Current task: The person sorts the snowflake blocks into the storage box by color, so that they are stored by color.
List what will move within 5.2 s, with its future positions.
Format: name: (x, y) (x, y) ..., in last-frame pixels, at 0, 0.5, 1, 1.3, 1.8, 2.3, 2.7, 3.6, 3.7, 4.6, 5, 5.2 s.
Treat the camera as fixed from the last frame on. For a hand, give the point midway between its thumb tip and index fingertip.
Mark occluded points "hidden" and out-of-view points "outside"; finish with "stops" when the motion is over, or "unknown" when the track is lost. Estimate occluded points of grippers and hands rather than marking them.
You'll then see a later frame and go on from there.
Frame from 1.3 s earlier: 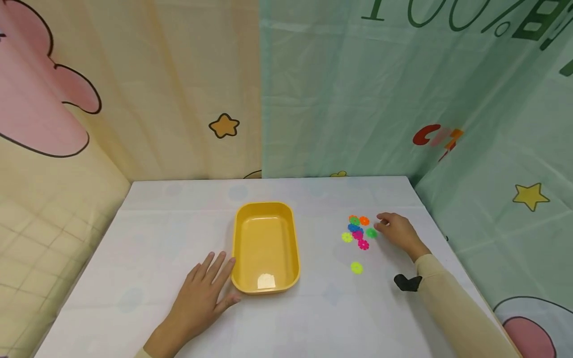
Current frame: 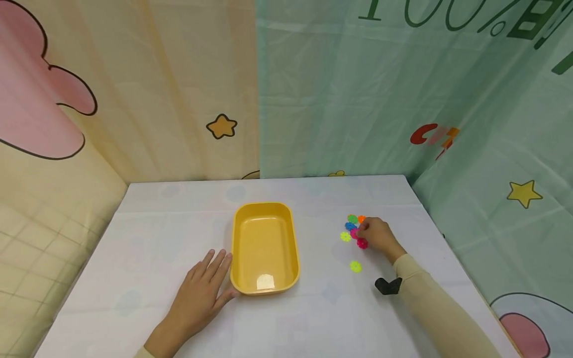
pink snowflake block: (355, 234) (347, 227) (312, 215) (289, 216) (263, 211) (251, 221) stops
right hand: (357, 235) (351, 226) (314, 214) (291, 213) (264, 210) (253, 220) (253, 224) (250, 223) (248, 220) (325, 201) (359, 218) (364, 227)

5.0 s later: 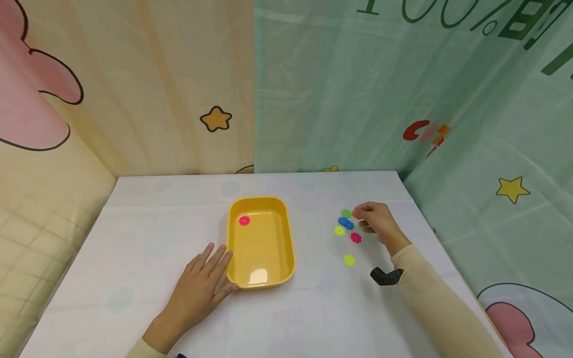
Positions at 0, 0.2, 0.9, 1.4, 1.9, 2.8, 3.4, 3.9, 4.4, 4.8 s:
pink snowflake block: (355, 238) (355, 238) (354, 238) (353, 239) (349, 241) (316, 218) (288, 208) (265, 210) (256, 219) (256, 223)
right hand: (353, 212) (358, 221) (354, 236) (352, 242) (348, 238) (316, 214) (287, 204) (265, 208) (256, 216) (258, 219)

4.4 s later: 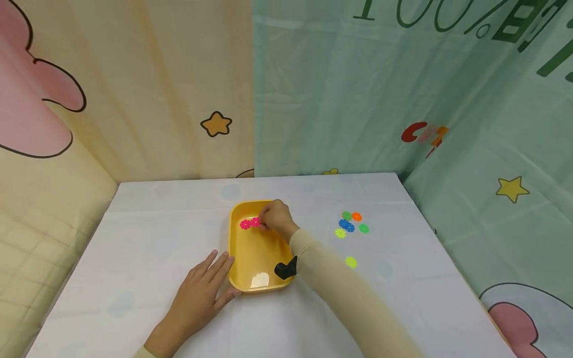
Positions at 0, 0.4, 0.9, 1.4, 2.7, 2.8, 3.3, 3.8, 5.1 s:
right hand: (256, 220) (258, 223) (260, 219) (261, 220) (320, 200) (328, 200) (343, 208) (345, 215) (344, 213)

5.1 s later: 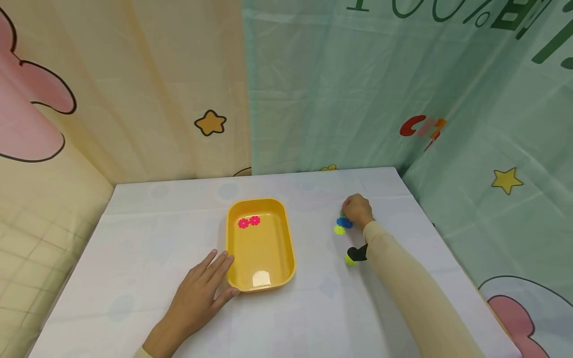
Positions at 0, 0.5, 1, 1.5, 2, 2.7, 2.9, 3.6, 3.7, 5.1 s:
green snowflake block: (343, 213) (332, 204) (314, 195) (289, 197) (267, 207) (253, 220) (250, 226) (242, 237) stops
right hand: (343, 209) (330, 199) (315, 191) (289, 192) (267, 203) (252, 218) (249, 224) (243, 234) (242, 233) (260, 219)

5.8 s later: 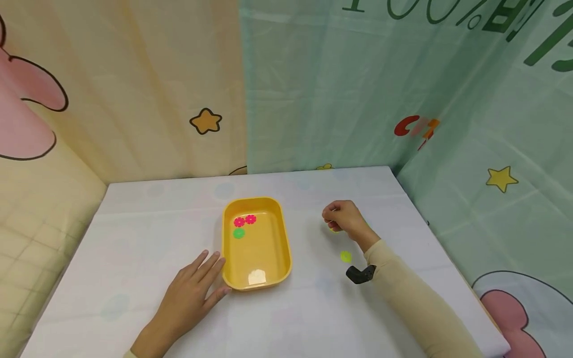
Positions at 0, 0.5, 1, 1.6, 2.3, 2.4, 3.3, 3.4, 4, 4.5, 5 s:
green snowflake block: (357, 222) (357, 222) (357, 222) (357, 222) (355, 225) (351, 226) (312, 206) (306, 204) (281, 207) (265, 208) (257, 211)
right hand: (322, 215) (355, 219) (360, 219) (358, 224) (355, 225) (352, 222) (314, 201) (307, 200) (283, 203) (266, 205) (257, 208)

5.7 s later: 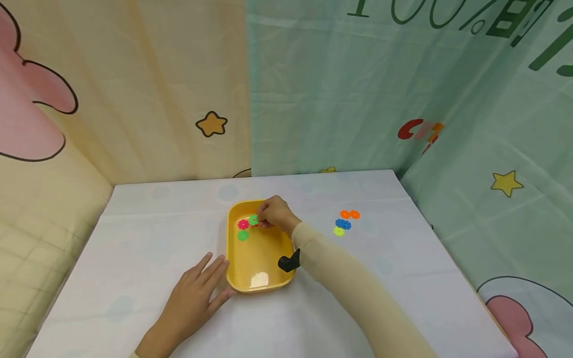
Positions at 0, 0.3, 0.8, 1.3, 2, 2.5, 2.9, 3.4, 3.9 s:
green snowflake block: (253, 220) (252, 222) (255, 229) stops
right hand: (254, 217) (253, 220) (255, 226) (256, 227) (256, 213) (300, 196) (335, 199) (344, 211) (342, 218)

